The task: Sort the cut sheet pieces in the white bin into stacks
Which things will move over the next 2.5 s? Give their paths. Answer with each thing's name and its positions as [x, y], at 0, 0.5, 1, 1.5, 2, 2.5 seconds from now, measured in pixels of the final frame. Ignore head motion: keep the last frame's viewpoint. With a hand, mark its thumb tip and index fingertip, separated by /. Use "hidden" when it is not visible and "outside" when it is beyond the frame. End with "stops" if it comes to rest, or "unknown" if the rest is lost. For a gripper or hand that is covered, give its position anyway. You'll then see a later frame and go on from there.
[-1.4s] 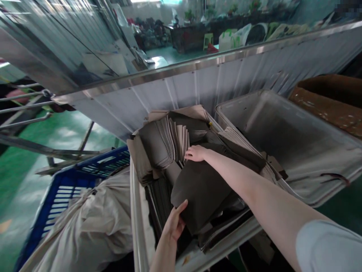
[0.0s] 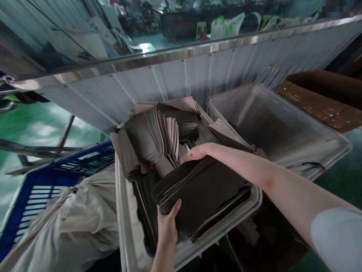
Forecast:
stack of wide dark sheets: [199, 193] [196, 196] [192, 209] [196, 214] [188, 195] [198, 175]
left hand: [180, 201]/[169, 195] [171, 205]/[166, 199] [166, 224]/[166, 224] [166, 226]/[170, 225] [157, 221]/[150, 206] [172, 191]/[161, 174]
right hand: [182, 162]/[191, 162] [220, 159]/[215, 163] [210, 182]/[207, 161] [214, 183]/[213, 172] [236, 189]/[233, 164] [230, 177]/[230, 161]

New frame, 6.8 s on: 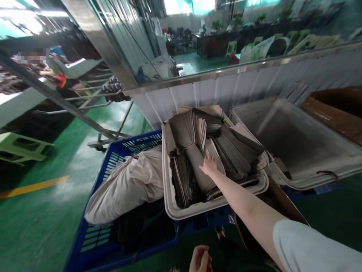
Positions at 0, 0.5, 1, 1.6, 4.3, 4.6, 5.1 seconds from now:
stack of rounded beige sheets: [213, 157] [214, 158] [208, 165] stops
stack of narrow taupe sheets: [197, 170] [197, 170] [191, 172] [188, 171] [192, 188] [194, 188] [189, 188]
narrow two-tone sheet: hidden hidden hidden [179, 128] [179, 128] [181, 131] [180, 166]
right hand: [201, 166]/[205, 156] [201, 164]/[203, 154] [192, 178]/[192, 173] [198, 145]/[196, 144] [183, 161]/[184, 160] [188, 148]/[185, 140] [184, 147]/[182, 148]

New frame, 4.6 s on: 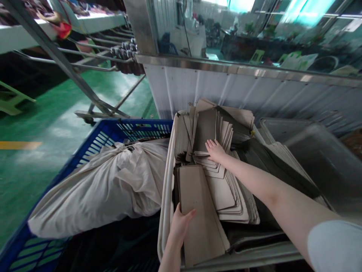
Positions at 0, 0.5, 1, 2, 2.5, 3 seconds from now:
narrow two-tone sheet: [205, 131] [214, 202] [206, 212] hidden hidden hidden
narrow beige sheet: hidden hidden hidden [206, 131] [206, 146] [202, 226]
right hand: [206, 156]/[204, 145] [215, 160]/[208, 159] [202, 173]/[202, 172] [206, 155]/[208, 150] [218, 163]/[210, 154] [219, 251]/[213, 247]

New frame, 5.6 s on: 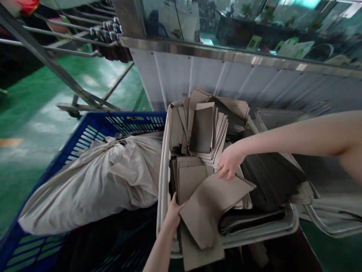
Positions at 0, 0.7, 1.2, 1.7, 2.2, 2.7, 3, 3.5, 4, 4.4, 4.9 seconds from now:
stack of narrow taupe sheets: [193, 206] [194, 209] [196, 208] [194, 204] [196, 201] [196, 197] [196, 197] [191, 203] [185, 210] [186, 204] [211, 190]
narrow taupe sheet: [213, 201] [199, 210] [200, 211] hidden hidden hidden hidden hidden hidden hidden hidden
narrow two-tone sheet: [202, 130] [202, 130] [202, 150] [198, 206] [199, 203] [199, 199] [199, 199] hidden hidden hidden hidden
bundle of rectangular beige sheets: [215, 136] [215, 136] [215, 136] [215, 136] [215, 136] [210, 125] [203, 120] [202, 111] [216, 225] [209, 213] [225, 192]
left hand: [189, 198]/[181, 189] [193, 197]/[185, 190] [192, 197]/[185, 191] [177, 189]/[180, 191] [193, 194]/[186, 191] stops
right hand: [229, 173]/[232, 188] [194, 156]/[183, 162] [210, 147]/[204, 146] [204, 169]/[198, 168] [216, 136]/[214, 135] [212, 129]/[215, 131] [195, 128]/[202, 125] [224, 107]/[222, 106] [195, 202]/[195, 204] [206, 187]/[207, 173] [218, 181]/[213, 170]

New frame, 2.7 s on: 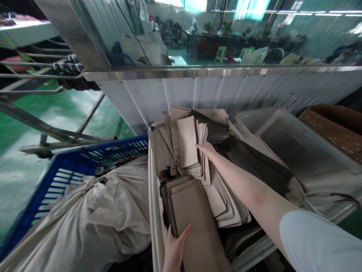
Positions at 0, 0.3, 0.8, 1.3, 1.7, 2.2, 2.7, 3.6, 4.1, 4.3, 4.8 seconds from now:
stack of narrow taupe sheets: [195, 225] [195, 225] [190, 235] [185, 245] [185, 240] [208, 216] [203, 223] [210, 217] [209, 217] [193, 220] [188, 224]
bundle of rectangular beige sheets: [192, 145] [185, 141] [178, 141] [217, 266] [209, 248] [221, 218] [212, 226] [219, 220] [226, 217] [225, 214] [230, 214]
right hand: [198, 145]/[201, 145] [180, 148]/[187, 142] [202, 126]/[200, 125] [193, 235]/[193, 239] [202, 213]/[201, 195] [212, 205]/[206, 191] [202, 212]/[201, 190] [208, 198]/[204, 192] [217, 195]/[216, 186] [211, 204]/[212, 197] [214, 204]/[219, 206]

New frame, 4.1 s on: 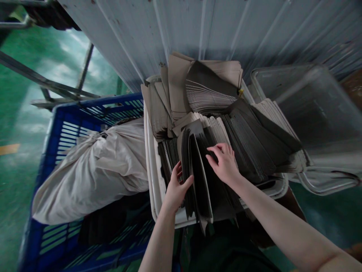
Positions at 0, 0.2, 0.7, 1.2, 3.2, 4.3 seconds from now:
stack of narrow taupe sheets: [197, 175] [182, 176] [177, 178] [177, 177] [176, 182] [181, 177]
bundle of rectangular beige sheets: [213, 177] [214, 174] [217, 175] [217, 175] [217, 175] [195, 179]
rounded two-tone sheet: hidden [205, 173] [205, 170] [211, 177] hidden hidden
left hand: [191, 175]/[181, 162] [187, 181]/[174, 164] [180, 180]/[170, 168] [184, 179]/[165, 166] unknown
right hand: [207, 158]/[209, 149] [201, 165]/[203, 159] [204, 165]/[208, 167] [209, 164]/[220, 169] [190, 171]/[193, 160] [192, 153]/[187, 153]

